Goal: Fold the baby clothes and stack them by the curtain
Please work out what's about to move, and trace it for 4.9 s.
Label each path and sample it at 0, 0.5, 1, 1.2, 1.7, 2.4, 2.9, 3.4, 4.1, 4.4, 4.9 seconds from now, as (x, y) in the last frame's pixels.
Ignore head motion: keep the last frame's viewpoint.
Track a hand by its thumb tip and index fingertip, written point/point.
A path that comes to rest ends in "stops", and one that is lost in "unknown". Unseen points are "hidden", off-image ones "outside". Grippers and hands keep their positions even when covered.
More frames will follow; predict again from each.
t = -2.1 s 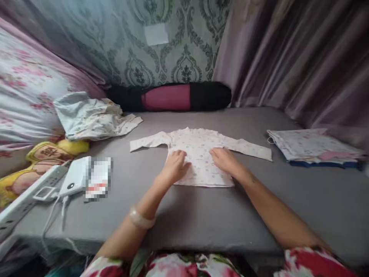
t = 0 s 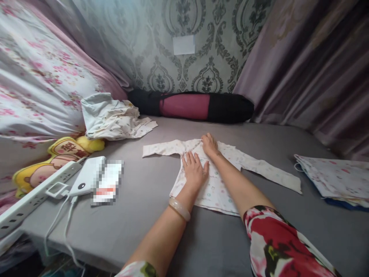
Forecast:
left hand: (207, 162)/(195, 154) (208, 165)/(198, 155) (209, 167)/(202, 157) (209, 167)/(202, 157) (208, 167)/(201, 158) (210, 166)/(203, 160) (233, 164)/(235, 160) (237, 163)/(236, 154) (240, 165)/(237, 153) stops
right hand: (204, 140)/(201, 140) (222, 152)/(216, 144) (238, 156)/(235, 153) (253, 161)/(247, 157) (288, 174)/(281, 168) (291, 179)/(297, 178) (287, 175)/(292, 172) (278, 171)/(276, 170) (305, 165)/(300, 158) (309, 164)/(307, 158) (304, 166)/(301, 158)

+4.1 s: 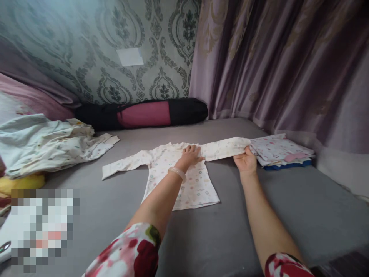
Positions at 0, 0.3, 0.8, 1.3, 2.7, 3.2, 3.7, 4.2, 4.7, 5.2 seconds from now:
left hand: (204, 158)/(201, 148) (206, 159)/(200, 147) (206, 160)/(201, 146) (169, 151)/(168, 150) (161, 152)/(161, 152) (161, 152)/(164, 151) (164, 160)/(164, 155) (163, 160)/(163, 155) (161, 160)/(164, 156) (168, 162)/(172, 159)
right hand: (247, 146)/(242, 141) (248, 144)/(245, 140) (246, 146)/(243, 140) (230, 130)/(228, 124) (168, 153)/(164, 150) (166, 154)/(161, 150) (167, 161)/(172, 154) (186, 152)/(192, 146) (190, 152)/(198, 145) (172, 156)/(177, 149)

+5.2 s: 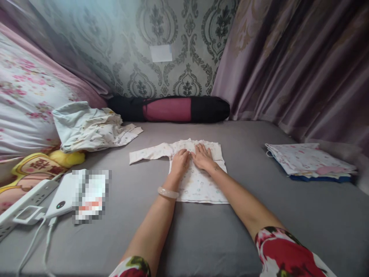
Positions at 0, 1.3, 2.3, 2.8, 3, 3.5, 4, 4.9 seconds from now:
left hand: (189, 157)/(192, 155) (188, 158)/(187, 153) (148, 149)/(152, 149) (138, 156)/(135, 154) (139, 157)/(133, 158) (139, 157)/(137, 159) (137, 140)/(136, 138) (186, 147)/(184, 140)
right hand: (192, 152)/(196, 146) (207, 150)/(212, 144) (191, 149)/(196, 143) (174, 152)/(176, 145) (174, 153)/(176, 145) (173, 153)/(175, 146) (171, 153)/(175, 146) (197, 145)/(192, 148)

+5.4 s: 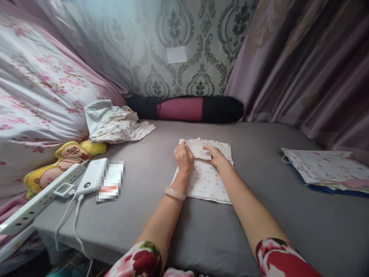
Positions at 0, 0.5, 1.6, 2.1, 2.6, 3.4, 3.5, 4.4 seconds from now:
left hand: (188, 147)/(187, 142) (190, 153)/(192, 151) (199, 151)/(199, 147) (197, 148)/(192, 143) (192, 150)/(189, 144) (191, 179)/(191, 166) (189, 179)/(189, 166) (193, 197)/(193, 193)

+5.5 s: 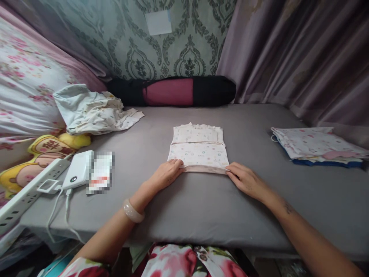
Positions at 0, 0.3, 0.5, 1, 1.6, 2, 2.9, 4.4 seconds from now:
left hand: (184, 169)/(182, 169) (171, 171)/(177, 170) (166, 173)/(176, 169) (167, 172)/(172, 171) (170, 144)/(171, 145) (172, 136)/(173, 137) (174, 132)/(175, 132) (193, 140)/(191, 134)
right hand: (230, 173)/(224, 174) (233, 174)/(224, 171) (237, 175)/(227, 173) (239, 176)/(231, 178) (229, 145)/(226, 144) (226, 136)/(226, 134) (223, 132)/(223, 131) (198, 140)/(201, 132)

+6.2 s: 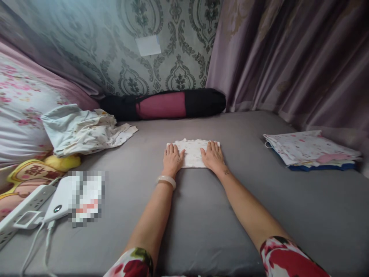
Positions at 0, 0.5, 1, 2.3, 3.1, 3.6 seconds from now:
left hand: (184, 151)/(176, 145) (184, 151)/(176, 145) (190, 153)/(184, 146) (172, 148)/(175, 145) (158, 149)/(160, 146) (157, 148)/(156, 147)
right hand: (202, 149)/(209, 142) (202, 149)/(209, 143) (197, 152)/(200, 144) (190, 153)/(191, 146) (181, 150)/(186, 143) unknown

